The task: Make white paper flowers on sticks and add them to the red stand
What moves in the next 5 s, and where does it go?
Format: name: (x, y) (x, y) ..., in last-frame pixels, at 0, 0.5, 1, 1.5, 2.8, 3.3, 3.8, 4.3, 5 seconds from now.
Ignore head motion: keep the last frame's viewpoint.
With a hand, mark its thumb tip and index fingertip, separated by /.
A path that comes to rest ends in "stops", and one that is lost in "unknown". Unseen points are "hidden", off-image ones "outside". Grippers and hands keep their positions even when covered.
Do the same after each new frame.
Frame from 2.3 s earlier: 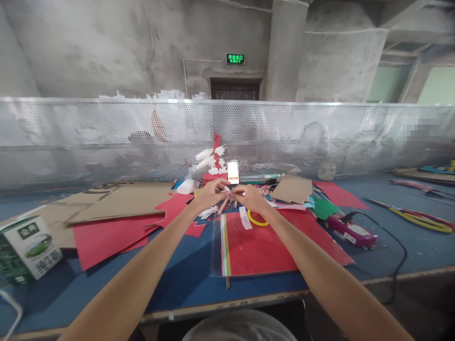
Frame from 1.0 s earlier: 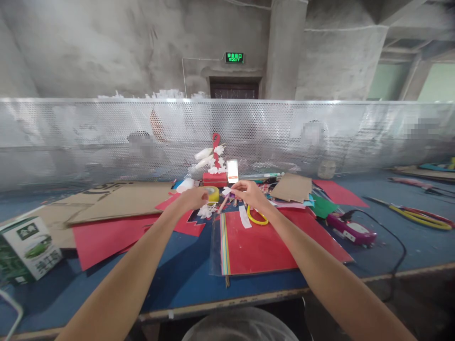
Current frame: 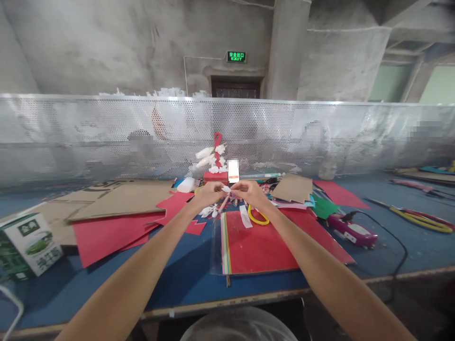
left hand: (228, 194)/(228, 194) (232, 193)/(230, 191) (226, 197)/(226, 194) (203, 211)/(207, 211) (225, 191)/(227, 194) (226, 192)/(229, 193) (231, 193)/(231, 189) (231, 190)/(231, 190) (230, 188)/(229, 188)

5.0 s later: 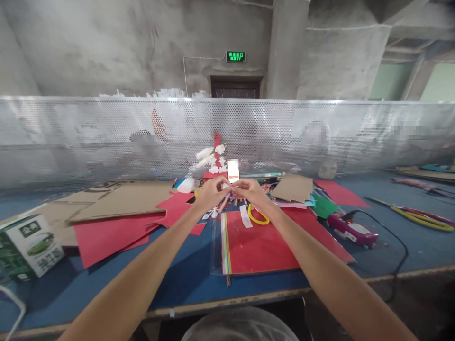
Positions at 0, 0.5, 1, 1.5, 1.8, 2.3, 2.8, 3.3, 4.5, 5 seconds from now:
white paper flower on a stick: (227, 187) (229, 185) (227, 187) (224, 190) (224, 190) (225, 191) (226, 191) (224, 194) (227, 197) (227, 197)
left hand: (230, 188)/(229, 188) (225, 207)/(221, 198) (210, 207)/(215, 203) (228, 200)/(220, 202) (229, 198)/(225, 198) (228, 197)/(227, 197) (204, 201)/(204, 200) (202, 201)/(203, 201) (226, 194)/(226, 196) (226, 194)/(230, 194)

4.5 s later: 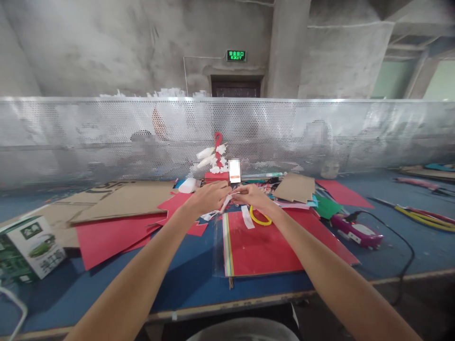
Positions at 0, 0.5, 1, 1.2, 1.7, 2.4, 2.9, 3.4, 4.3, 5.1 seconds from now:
white paper flower on a stick: (228, 198) (229, 197) (229, 189) (228, 189) (228, 187) (230, 184) (229, 188) (228, 188) (225, 197) (227, 197)
left hand: (227, 195)/(227, 197) (227, 194)/(231, 194) (234, 193)/(238, 190) (233, 190)/(235, 189) (232, 187)/(232, 187) (211, 206)/(214, 203) (207, 209)/(207, 212) (208, 205)/(208, 209) (223, 186)/(226, 186) (224, 193)/(227, 194)
right hand: (232, 196)/(231, 196) (232, 194)/(233, 194) (237, 190)/(236, 189) (237, 190)/(236, 188) (235, 189)/(233, 187) (237, 187)/(238, 185) (235, 190)/(235, 188) (235, 190)/(235, 189) (232, 197)/(232, 189) (232, 194)/(232, 194)

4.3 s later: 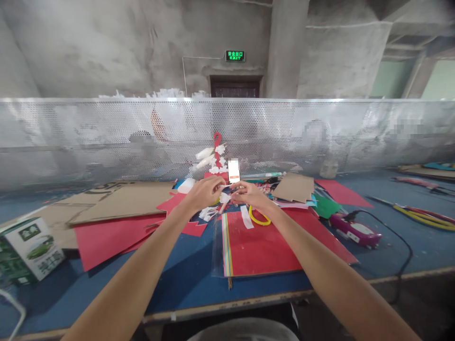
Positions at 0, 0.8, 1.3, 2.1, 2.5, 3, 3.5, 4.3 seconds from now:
left hand: (222, 186)/(225, 187) (223, 193)/(226, 194) (233, 195)/(235, 189) (231, 191)/(233, 190) (230, 191)/(232, 191) (218, 190)/(218, 191) unknown

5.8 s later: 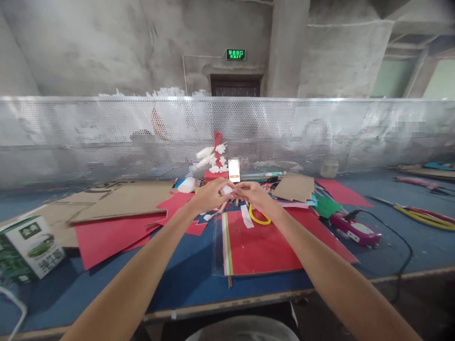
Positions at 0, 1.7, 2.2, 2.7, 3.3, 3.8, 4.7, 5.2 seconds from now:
white paper flower on a stick: (227, 190) (225, 215) (227, 218) (231, 212) (221, 202) (223, 196) (219, 205) (220, 205)
right hand: (235, 190)/(234, 190) (234, 209)/(225, 212) (236, 212)/(230, 216) (238, 205)/(230, 208) (230, 199)/(226, 198) (230, 195)/(229, 194) (226, 202)/(223, 198) (226, 200)/(225, 199)

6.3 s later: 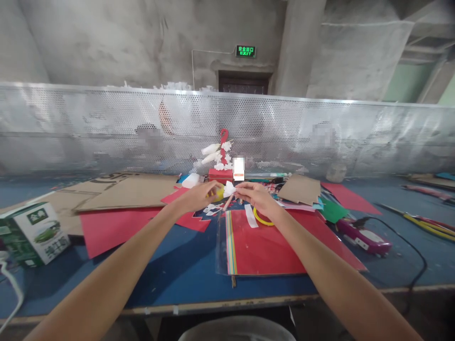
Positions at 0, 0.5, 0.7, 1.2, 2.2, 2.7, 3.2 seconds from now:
white paper flower on a stick: (229, 189) (228, 193) (227, 195) (224, 203) (226, 205) (227, 192) (223, 188)
left hand: (220, 196)/(222, 191) (212, 208)/(210, 210) (211, 202)/(211, 203) (223, 192)/(228, 193) (227, 196)/(230, 198) (235, 195)/(236, 189) (230, 190)/(229, 190)
right hand: (236, 190)/(237, 188) (235, 193)/(234, 190) (234, 193)/(233, 192) (231, 200)/(230, 199) (231, 198)/(231, 197) (236, 190)/(236, 190) (233, 193)/(230, 188)

